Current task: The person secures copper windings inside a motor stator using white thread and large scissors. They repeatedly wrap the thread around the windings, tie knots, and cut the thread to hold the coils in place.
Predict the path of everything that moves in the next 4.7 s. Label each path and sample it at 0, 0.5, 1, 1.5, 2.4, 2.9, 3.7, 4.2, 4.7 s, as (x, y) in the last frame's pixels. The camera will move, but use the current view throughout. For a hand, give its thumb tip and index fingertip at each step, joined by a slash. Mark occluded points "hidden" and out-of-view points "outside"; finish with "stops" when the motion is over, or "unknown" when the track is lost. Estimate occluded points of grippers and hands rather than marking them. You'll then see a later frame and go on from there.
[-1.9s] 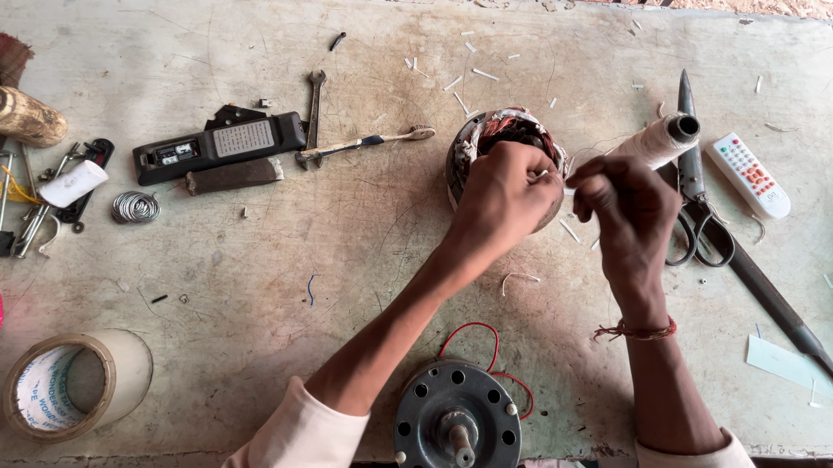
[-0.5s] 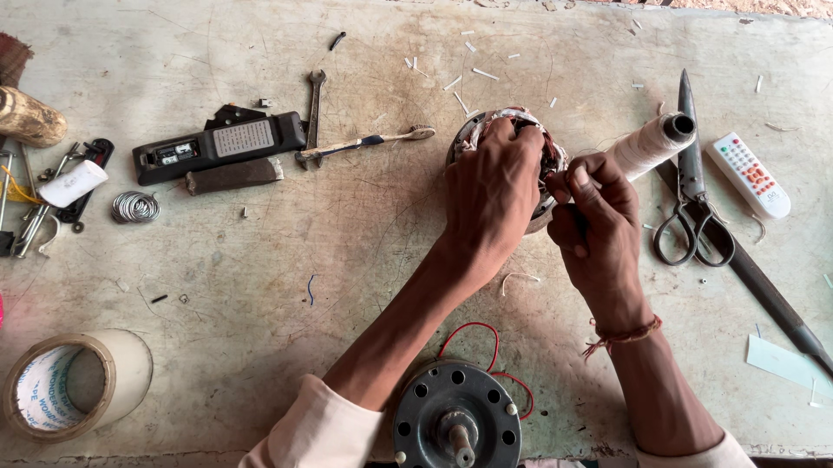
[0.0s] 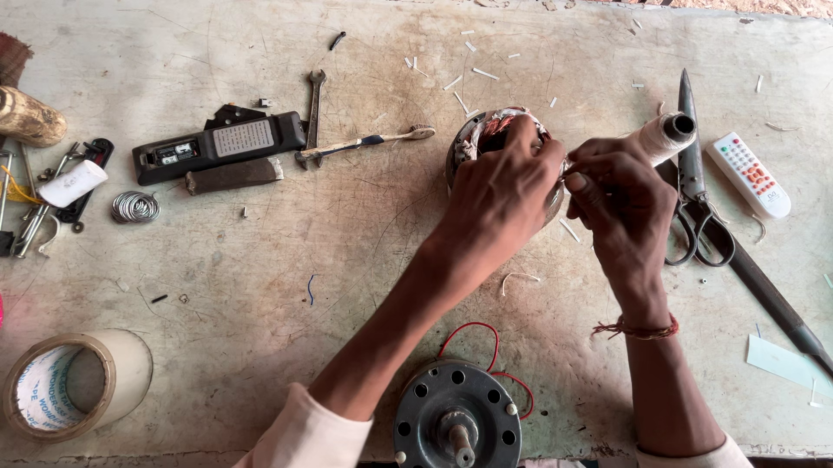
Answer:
large metal scissors: (691, 189) (691, 189) (788, 182) (617, 309) (562, 253) (557, 257) (558, 253) (806, 195) (747, 201)
strand of white thread: (565, 169) (573, 172) (570, 171) (573, 170) (577, 168) (577, 168) (573, 171) (559, 175) (596, 151)
left hand: (537, 166)/(545, 153) (558, 159)/(537, 151) (551, 161)/(535, 142) (563, 147)/(528, 138) (546, 170)/(522, 182) (537, 167)/(520, 188) (528, 168)/(527, 187) (529, 126)/(537, 149) (599, 132)/(590, 147)
right hand: (574, 177)/(569, 174) (678, 240)/(698, 218) (729, 252)/(760, 178) (730, 356)/(576, 338) (647, 267)/(529, 274) (635, 268)/(528, 278) (636, 259)/(531, 275) (748, 220)/(785, 203) (745, 202)/(778, 198)

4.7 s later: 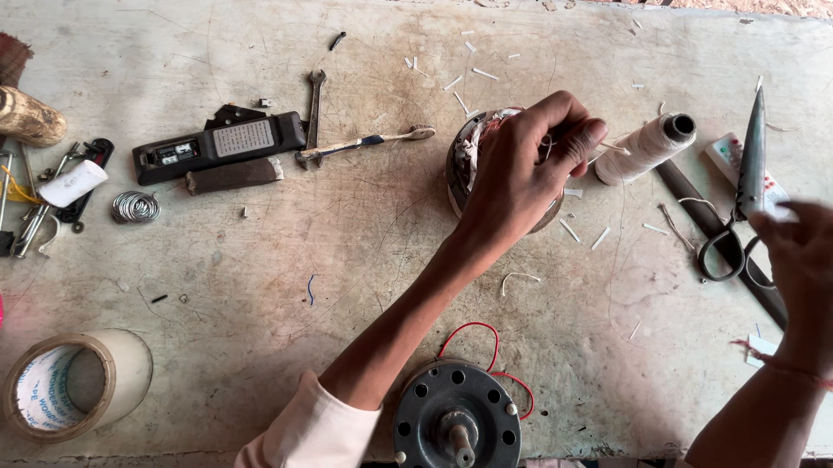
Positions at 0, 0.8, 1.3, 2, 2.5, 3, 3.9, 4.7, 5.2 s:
strand of white thread: (596, 151) (582, 164) (604, 158) (593, 192) (585, 182) (612, 193) (574, 181) (575, 193) (572, 193)
left hand: (600, 132)/(590, 147) (595, 127)/(569, 159) (603, 161)/(612, 145) (533, 195)/(534, 181) (545, 201)/(536, 161) (533, 194)/(549, 157) (551, 183)/(545, 189) (534, 158)/(547, 150) (533, 157)/(538, 158)
right hand: (746, 202)/(778, 198) (785, 155)/(748, 157) (616, 170)/(590, 160) (636, 138)/(649, 146) (611, 160)/(616, 140) (648, 194)/(638, 189) (591, 181)/(583, 182) (583, 197)/(586, 205) (581, 199)/(584, 198)

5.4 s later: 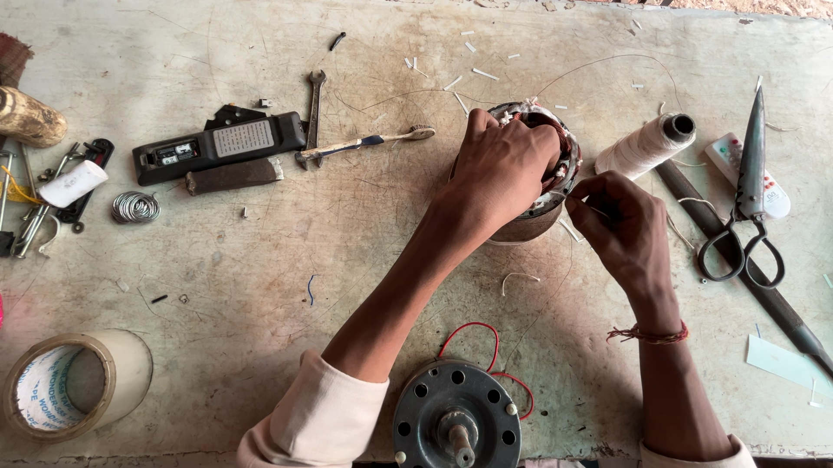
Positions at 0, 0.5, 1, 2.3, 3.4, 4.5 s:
strand of white thread: (564, 195) (552, 194) (557, 190) (579, 182) (559, 218) (580, 187)
left hand: (534, 160)/(542, 159) (528, 157)/(539, 159) (526, 167)/(547, 168) (551, 160)/(563, 166) (564, 151)/(561, 158) (586, 171)/(580, 178)
right hand: (570, 203)/(576, 200) (557, 199)/(567, 197) (561, 193)/(570, 195) (593, 215)/(592, 195) (619, 162)/(610, 128) (599, 176)/(603, 177)

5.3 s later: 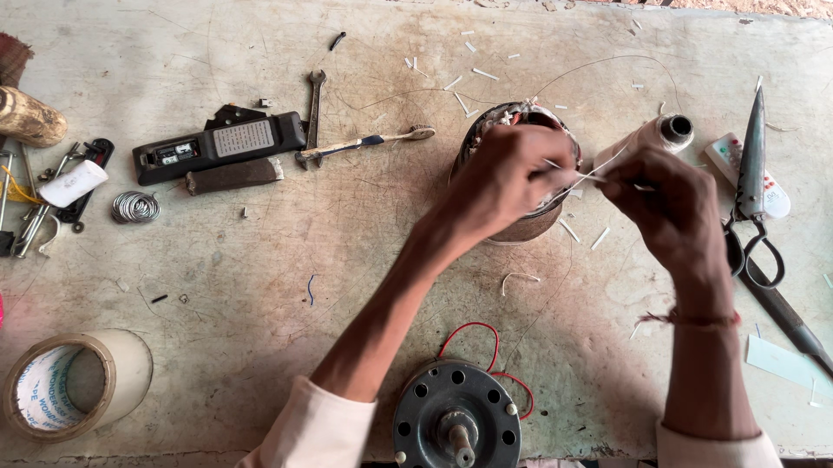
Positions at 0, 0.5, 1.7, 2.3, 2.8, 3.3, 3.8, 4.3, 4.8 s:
strand of white thread: (586, 177) (583, 187) (570, 159) (575, 180) (560, 183) (573, 183) (581, 177) stops
left hand: (574, 170)/(563, 176) (578, 156)/(558, 156) (574, 173)/(571, 164) (572, 169)/(570, 177) (512, 158)/(509, 161) (557, 135)/(553, 145) (594, 149)/(561, 170) (545, 165)/(526, 163) (551, 161)/(558, 158)
right hand: (612, 188)/(610, 187) (626, 184)/(608, 179) (589, 136)/(578, 142) (599, 158)/(583, 156) (613, 204)/(603, 209) (604, 184)/(596, 188) (604, 184)/(600, 185) (655, 209)/(677, 189) (734, 263)/(765, 218)

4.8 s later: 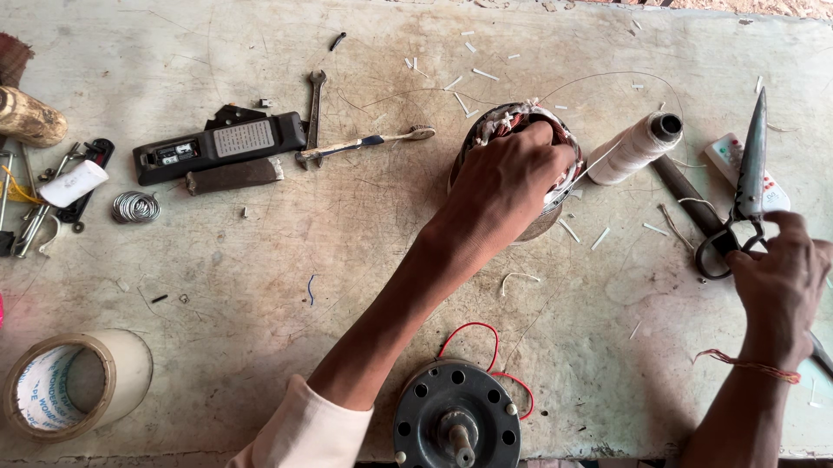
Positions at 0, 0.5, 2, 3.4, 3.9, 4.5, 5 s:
large metal scissors: (747, 202) (777, 202) (570, 250) (566, 257) (562, 261) (782, 196) (703, 186)
left hand: (551, 161)/(557, 158) (539, 168)/(539, 166) (556, 167)/(537, 174) (557, 182)/(537, 185) (545, 177)/(530, 192) (551, 134)/(541, 165) (578, 146)/(560, 171)
right hand: (733, 262)/(764, 218) (752, 230)/(784, 200) (662, 268)/(541, 277) (647, 273)/(538, 285) (646, 280)/(537, 294) (751, 221)/(786, 202) (708, 179)/(721, 158)

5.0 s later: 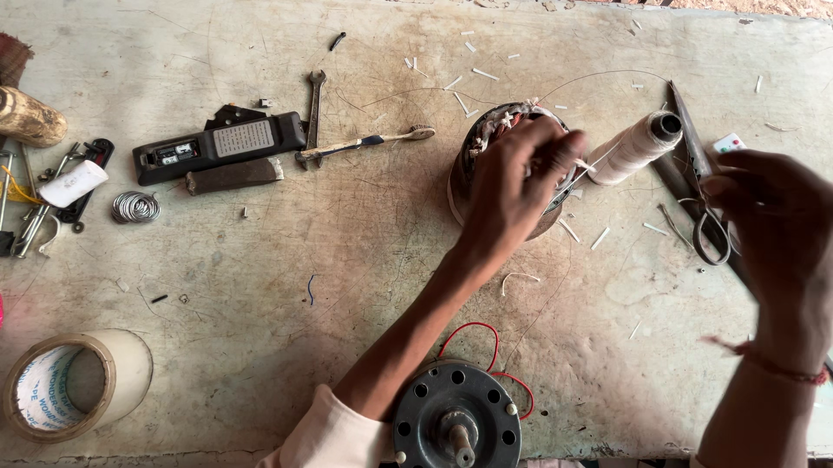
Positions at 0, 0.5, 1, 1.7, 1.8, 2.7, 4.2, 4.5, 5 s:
strand of white thread: (581, 174) (592, 169) (585, 184) (581, 177) (575, 185) (618, 197) (618, 259) (592, 253) (567, 217)
left hand: (578, 145)/(560, 171) (585, 166)/(571, 191) (602, 166)/(584, 178) (574, 132)/(561, 152) (583, 140)/(577, 148) (598, 197)/(578, 150) (561, 188)/(544, 171) (548, 179)/(536, 176) (520, 181)/(520, 187)
right hand: (709, 178)/(721, 157) (652, 181)/(635, 196) (588, 195)/(590, 184) (625, 195)/(614, 184) (600, 206)/(579, 189) (687, 170)/(674, 167) (681, 181)/(668, 187) (613, 192)/(605, 197) (548, 221)/(553, 221)

